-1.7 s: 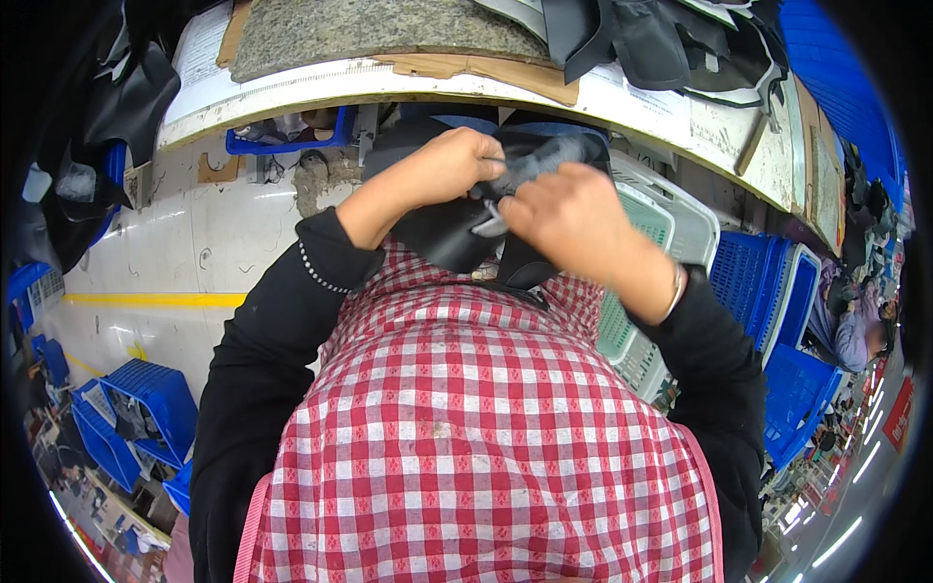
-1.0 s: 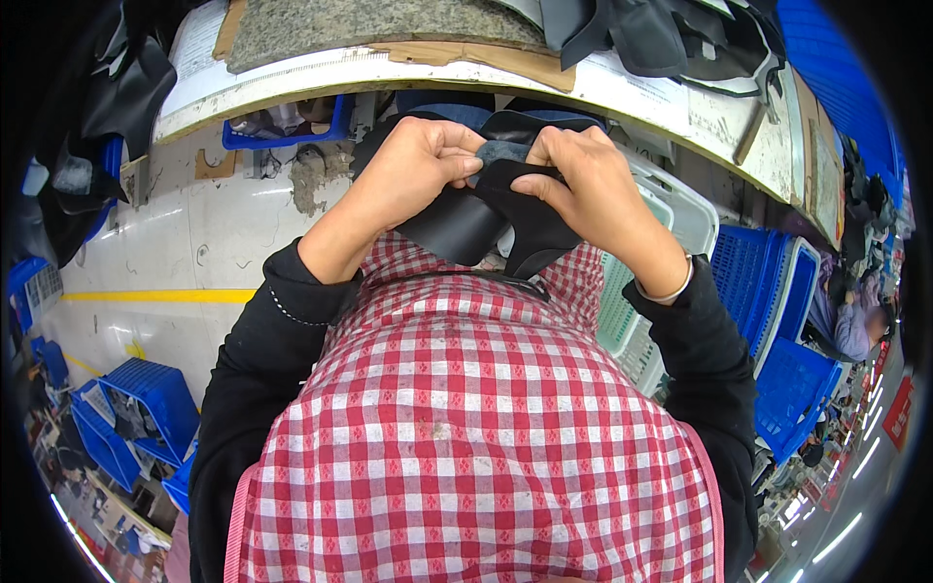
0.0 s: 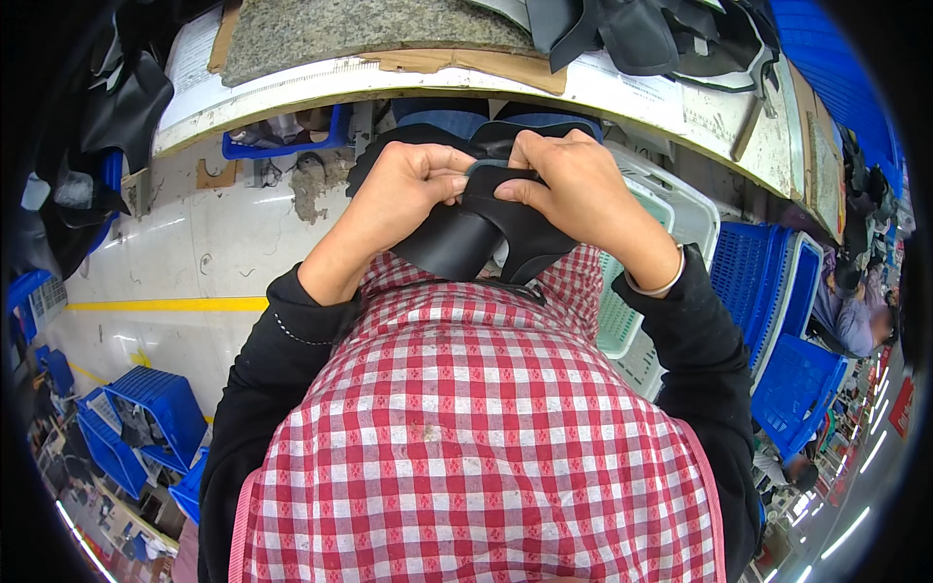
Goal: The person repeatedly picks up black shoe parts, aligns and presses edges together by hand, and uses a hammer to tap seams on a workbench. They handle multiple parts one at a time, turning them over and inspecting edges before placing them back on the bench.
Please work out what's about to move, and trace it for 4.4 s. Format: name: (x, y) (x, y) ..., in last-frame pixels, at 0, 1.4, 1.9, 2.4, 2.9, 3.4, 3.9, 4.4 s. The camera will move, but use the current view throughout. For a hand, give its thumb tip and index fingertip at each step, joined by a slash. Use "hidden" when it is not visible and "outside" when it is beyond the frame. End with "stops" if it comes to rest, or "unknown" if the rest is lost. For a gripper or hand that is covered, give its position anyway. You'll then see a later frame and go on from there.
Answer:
black leather boot upper: (488, 216) (502, 215) (510, 208) (519, 219) (491, 179) hidden outside outside
black boot upper with white lining: (612, 29) (612, 29) (612, 29) (612, 29) (612, 29) (612, 29) (612, 29) outside
left hand: (463, 182)/(480, 174) (496, 217)/(492, 204) (498, 222)/(520, 183) (524, 205)/(525, 189) (429, 155)/(435, 128) outside (699, 469)/(749, 454) (512, 23)/outside
right hand: (502, 194)/(524, 166) (537, 201)/(557, 187) (560, 198)/(585, 173) (552, 198)/(575, 199) (578, 200)/(593, 162) (603, 3)/outside (647, 45)/(685, 31) (732, 124)/(755, 122)

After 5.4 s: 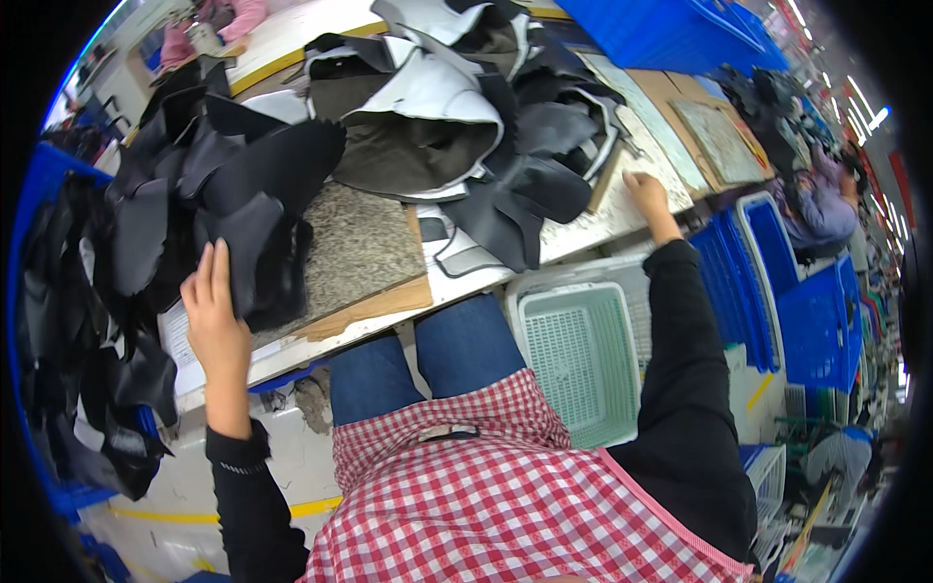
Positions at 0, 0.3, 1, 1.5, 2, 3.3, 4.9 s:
wooden-handled hammer: (612, 163) (616, 157) (382, 222) (348, 253) (376, 205) (314, 238) (285, 295)
black leather boot upper: (262, 211) (274, 237) (313, 215) (325, 217) (324, 224) (287, 220) (188, 188)
left hand: (218, 308)/(221, 241) (240, 342)/(242, 271) (270, 239)/(272, 207) (286, 202)/(278, 180) (281, 219)/(276, 200) (270, 295)/(252, 287) (156, 140)/(155, 110)
right hand: (622, 178)/(630, 178) (607, 164)/(619, 161) (434, 255)/(446, 250) (381, 269)/(401, 254) (395, 243)/(418, 232) (345, 277)/(362, 268) (339, 324)/(357, 308)

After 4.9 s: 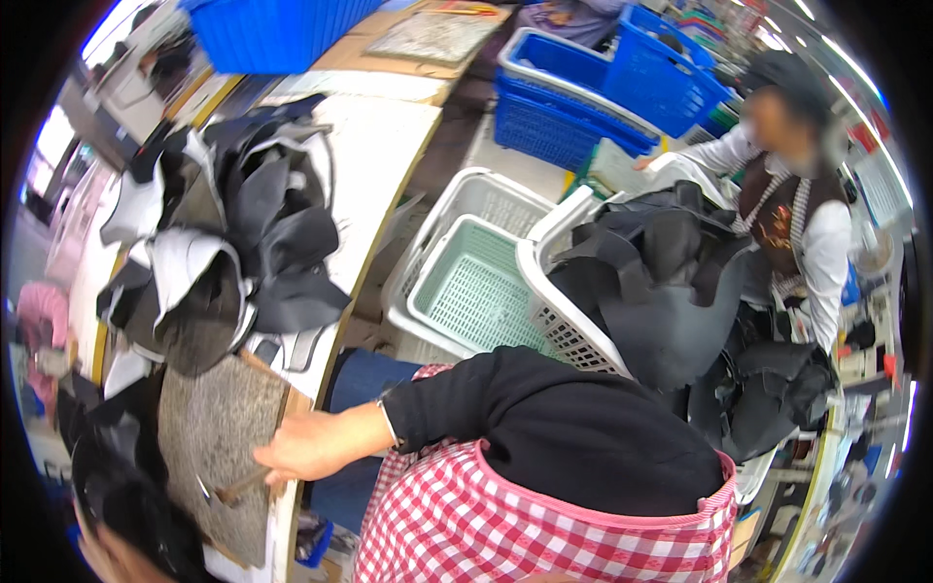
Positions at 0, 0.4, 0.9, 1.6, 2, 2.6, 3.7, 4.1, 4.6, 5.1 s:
wooden-handled hammer: (233, 491) (247, 412) (245, 414) (227, 429) (265, 431) (260, 409) (217, 449) (212, 470) (232, 459) (231, 457)
black leather boot upper: (128, 488) (201, 457) (211, 448) (212, 460) (162, 475) (72, 357) hidden hidden hidden hidden
black leather boot upper: hidden (119, 433) (119, 433) (119, 433) (119, 433) (123, 430) (186, 455) (187, 451) (186, 433) (196, 434)
left hand: (89, 483)/(73, 468) (213, 492)/(176, 456) (228, 477)/(185, 450) (228, 484)/(186, 470) (152, 491)/(110, 488) (122, 455)/(112, 435) (185, 483)/(171, 463) (187, 478)/(175, 458) (196, 494)/(172, 481) (218, 499)/(195, 499)
right hand: (280, 474)/(280, 452) (277, 412)/(282, 394) (271, 411)/(274, 390) (256, 427)/(257, 405) (284, 441)/(289, 418) (286, 413)/(295, 395) (251, 450)/(255, 430) (240, 475)/(238, 453) (261, 464)/(270, 442) (263, 462)/(272, 442)

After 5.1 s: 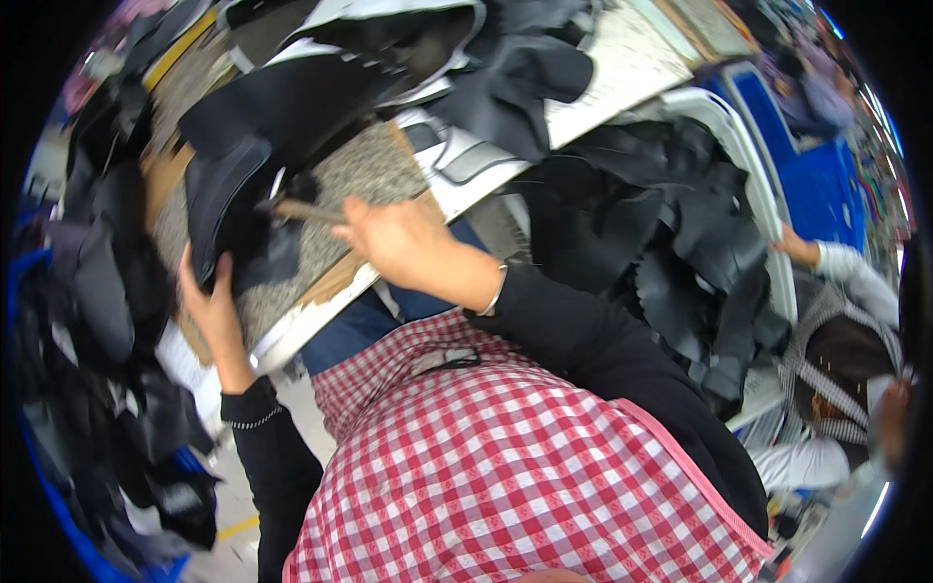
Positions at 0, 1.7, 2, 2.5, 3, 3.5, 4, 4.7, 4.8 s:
wooden-handled hammer: (296, 208) (299, 207) (322, 201) (306, 168) (342, 169) (345, 147) (345, 147) (365, 255) (372, 245)
black leather boot upper: (255, 160) (218, 234) (240, 209) (255, 236) (280, 241) (278, 186) (274, 184) (274, 218) (236, 147)
left hand: (227, 254)/(193, 243) (224, 232)/(218, 168) (210, 192)/(202, 138) (240, 232)/(212, 187) (247, 227)/(227, 186) (246, 190)/(234, 155) (264, 222)/(225, 164) (229, 270)/(201, 195) (169, 184)/(149, 114)
right hand: (339, 235)/(364, 219) (335, 226)/(363, 207) (365, 230)/(386, 213) (349, 207)/(376, 185) (378, 190)/(401, 177) (381, 170)/(401, 154) (376, 195)/(409, 182) (396, 287)/(406, 264) (395, 286)/(411, 266)

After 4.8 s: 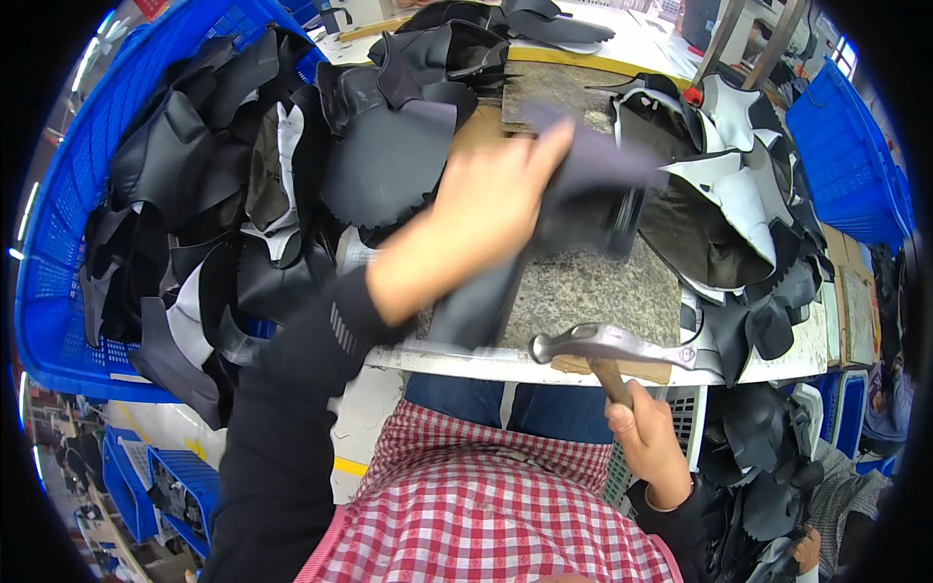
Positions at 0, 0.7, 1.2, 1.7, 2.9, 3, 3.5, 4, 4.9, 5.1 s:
wooden-handled hammer: (605, 364) (581, 342) (606, 345) (582, 311) (560, 324) (555, 314) (597, 313) (580, 296) (616, 312) (579, 334)
black leather boot upper: (554, 204) (616, 58) stops
black leather boot upper: (386, 160) (387, 158) (484, 142) (531, 257) (531, 261) (528, 261) (578, 274) (582, 261) (549, 64) (505, 44)
left hand: (525, 183)/(561, 124) (343, 125)/(323, 135) (451, 118)/(497, 78) (509, 293)/(491, 220) (506, 286)/(496, 225) (503, 278)/(504, 219) (514, 305)/(576, 254) (553, 228)/(550, 208) (506, 1)/outside (448, 162)/(455, 87)
right hand: (602, 402)/(612, 397) (587, 386)/(591, 391) (612, 395)/(625, 395) (605, 348)/(623, 351) (570, 360)/(593, 357) (572, 360)/(595, 357) (602, 356)/(620, 357) (593, 330)/(617, 332) (622, 361)/(631, 363) (594, 370)/(599, 383)

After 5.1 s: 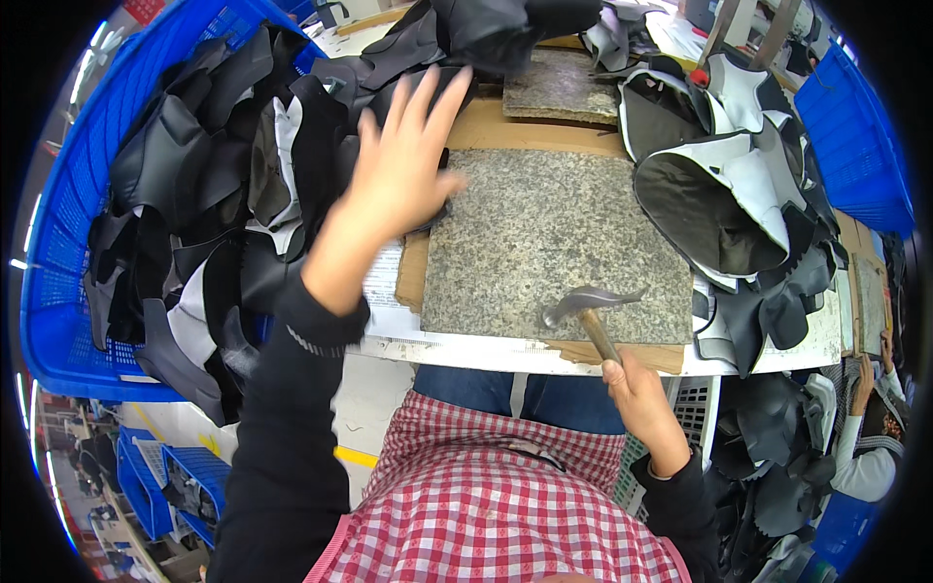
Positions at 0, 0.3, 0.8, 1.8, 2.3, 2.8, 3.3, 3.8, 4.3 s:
wooden-handled hammer: (590, 321) (587, 332) (608, 309) (603, 278) (646, 285) (599, 290) (631, 285) (603, 319) (581, 265)
black leather boot upper: (382, 117) (423, 160) (572, 243) (569, 247) (439, 227) (557, 244) (554, 252) (546, 234) outside
left hand: (450, 147)/(453, 70) (377, 156)/(388, 119) (519, 222)/(551, 194) (515, 232)/(502, 173) (503, 51)/(497, 43) (573, 206)/(608, 159) (535, 251)/(553, 201) (499, 265)/(527, 188) (442, 71)/(450, 56)
right hand: (606, 359)/(612, 372) (600, 373)/(608, 373) (621, 358)/(640, 355) (616, 321)/(637, 324) (634, 363)/(654, 354) (610, 342)/(628, 344) (636, 323)/(657, 327) (610, 353)/(625, 348) (617, 312)/(621, 282)

